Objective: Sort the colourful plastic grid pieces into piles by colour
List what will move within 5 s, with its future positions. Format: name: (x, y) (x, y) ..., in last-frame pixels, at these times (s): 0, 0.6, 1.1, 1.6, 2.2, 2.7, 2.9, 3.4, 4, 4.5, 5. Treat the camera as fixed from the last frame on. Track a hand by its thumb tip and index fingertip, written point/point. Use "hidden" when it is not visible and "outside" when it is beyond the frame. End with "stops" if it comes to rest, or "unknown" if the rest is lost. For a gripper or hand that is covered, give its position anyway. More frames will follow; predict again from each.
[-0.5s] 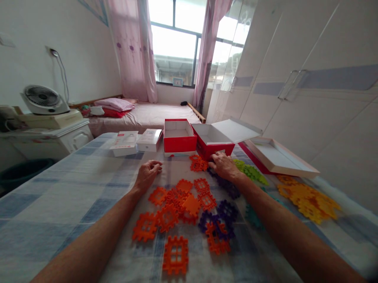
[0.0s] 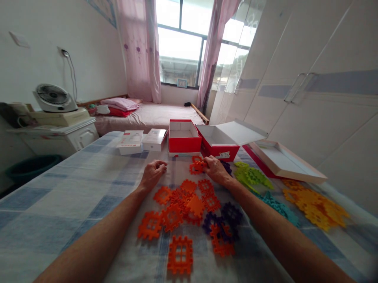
purple grid frame piece: (204, 172) (197, 172) (221, 163) (224, 168) (224, 168) (224, 168) (224, 168) (224, 168) hidden hidden hidden
purple window grid pieces: (231, 215) (231, 215) (231, 215) (230, 219) (232, 225) (234, 236) (234, 238) (239, 237) (223, 174) stops
orange grid piece: (198, 167) (178, 179) stops
right hand: (204, 166)/(202, 164) (196, 173)/(197, 169) (224, 158)/(223, 157) (228, 239)/(224, 210) (236, 223)/(233, 212) (231, 230)/(228, 222) (235, 232)/(232, 224) (244, 247)/(235, 220) (238, 171)/(238, 163) (253, 184)/(252, 187) (249, 172)/(251, 160)

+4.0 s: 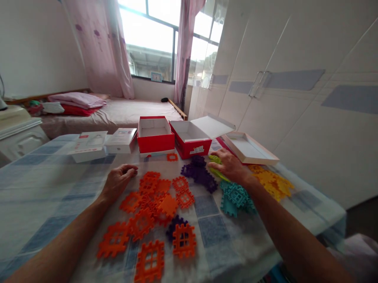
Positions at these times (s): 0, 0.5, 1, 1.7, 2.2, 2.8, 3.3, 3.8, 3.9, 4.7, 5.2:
orange window grid piece: (184, 241) (184, 241) (184, 241) (184, 241) (184, 241) (184, 241) (184, 241) (184, 241) (184, 241) (184, 241) (174, 229)
bunch of lime green grid pieces: (218, 167) (221, 166) (220, 167) (221, 162) (228, 166) stops
right hand: (209, 164)/(209, 157) (224, 174)/(223, 177) (221, 163)/(222, 152) (218, 168)/(218, 157) (244, 170)/(243, 169) (205, 172)/(200, 162) (214, 188)/(215, 182) (185, 176)/(178, 173) (183, 176)/(175, 174) (177, 236)/(178, 220) (177, 230)/(173, 227)

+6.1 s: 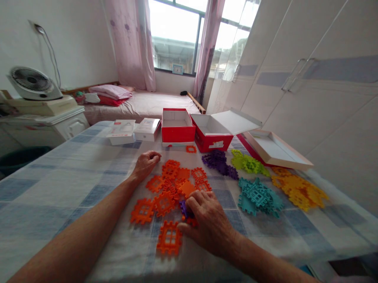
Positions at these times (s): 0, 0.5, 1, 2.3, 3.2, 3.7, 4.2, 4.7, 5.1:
purple grid piece: (185, 208) (180, 214) (207, 179) (233, 151) (219, 156) hidden hidden hidden hidden
small orange frame piece: (191, 149) (191, 149) (191, 149) (191, 149) (188, 155) (187, 164) hidden hidden hidden
pile of orange grid pieces: (171, 190) (171, 190) (171, 190) (171, 190) (171, 190) (173, 192) (178, 201) (179, 198) (180, 195)
left hand: (159, 157)/(162, 158) (160, 157)/(161, 158) (160, 157)/(162, 158) (160, 157)/(162, 158) (160, 157)/(162, 158) (172, 160)/(173, 159) (195, 174)/(198, 169) (176, 246)/(194, 204) (162, 193)/(158, 175)
right hand: (179, 225)/(188, 213) (191, 227)/(184, 219) (209, 177)/(209, 178) (227, 155)/(227, 148) (181, 162)/(184, 158) (202, 183)/(202, 172) (203, 179)/(202, 171) stops

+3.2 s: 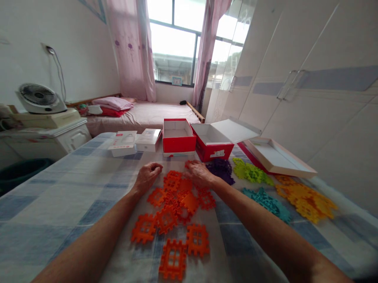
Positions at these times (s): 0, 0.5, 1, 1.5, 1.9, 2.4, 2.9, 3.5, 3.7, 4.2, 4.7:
small orange frame piece: (190, 165) (189, 174) hidden hidden hidden hidden hidden hidden hidden hidden hidden
pile of orange grid pieces: (175, 204) (177, 206) (182, 217) (184, 212) (184, 209) (189, 210) (189, 214) (190, 219) (190, 216) (188, 216) (187, 218)
left hand: (161, 168)/(163, 169) (173, 171)/(174, 170) (198, 186)/(200, 179) (180, 268)/(198, 218) (164, 207)/(160, 187) (186, 186)/(184, 174) (204, 184)/(202, 172) (204, 190)/(203, 194) (191, 170)/(191, 172) (187, 173)/(192, 177) (186, 171)/(191, 179)
right hand: (182, 173)/(185, 168) (205, 195)/(205, 183) (206, 190)/(205, 181) (206, 191)/(205, 182) (206, 190)/(205, 182) (209, 189)/(206, 181) (210, 188)/(207, 181) (212, 186)/(208, 181) (209, 188)/(205, 182) stops

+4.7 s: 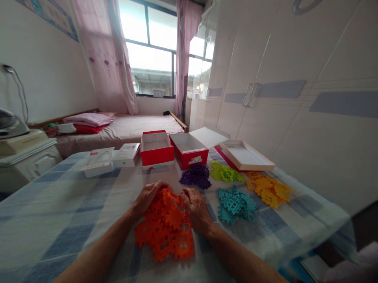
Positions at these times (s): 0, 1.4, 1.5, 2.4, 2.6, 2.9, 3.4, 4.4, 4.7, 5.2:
right hand: (184, 194)/(182, 190) (181, 198)/(180, 193) (181, 198)/(180, 193) (188, 204)/(184, 191) (227, 178)/(222, 170) (247, 166)/(246, 159) (243, 165)/(243, 167) (244, 165)/(245, 168) (243, 166)/(242, 167) (243, 167)/(242, 168)

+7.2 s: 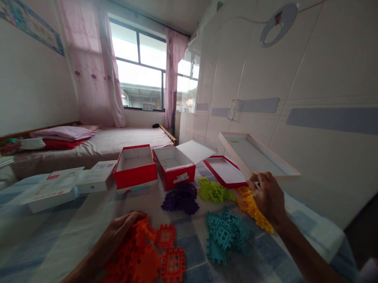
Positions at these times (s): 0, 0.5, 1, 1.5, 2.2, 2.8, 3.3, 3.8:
beige box lid: (257, 157) (188, 154) (182, 157) stops
bunch of yellow grid pieces: (255, 208) (255, 208) (255, 208) (255, 208) (255, 208) (255, 201) (255, 180) (229, 174)
right hand: (249, 179)/(250, 175) (187, 175)/(186, 172) (220, 170)/(219, 169) (224, 183)/(224, 184) (257, 196)/(260, 193) (253, 197)/(252, 193) (257, 185)/(258, 182) (240, 179)/(242, 175)

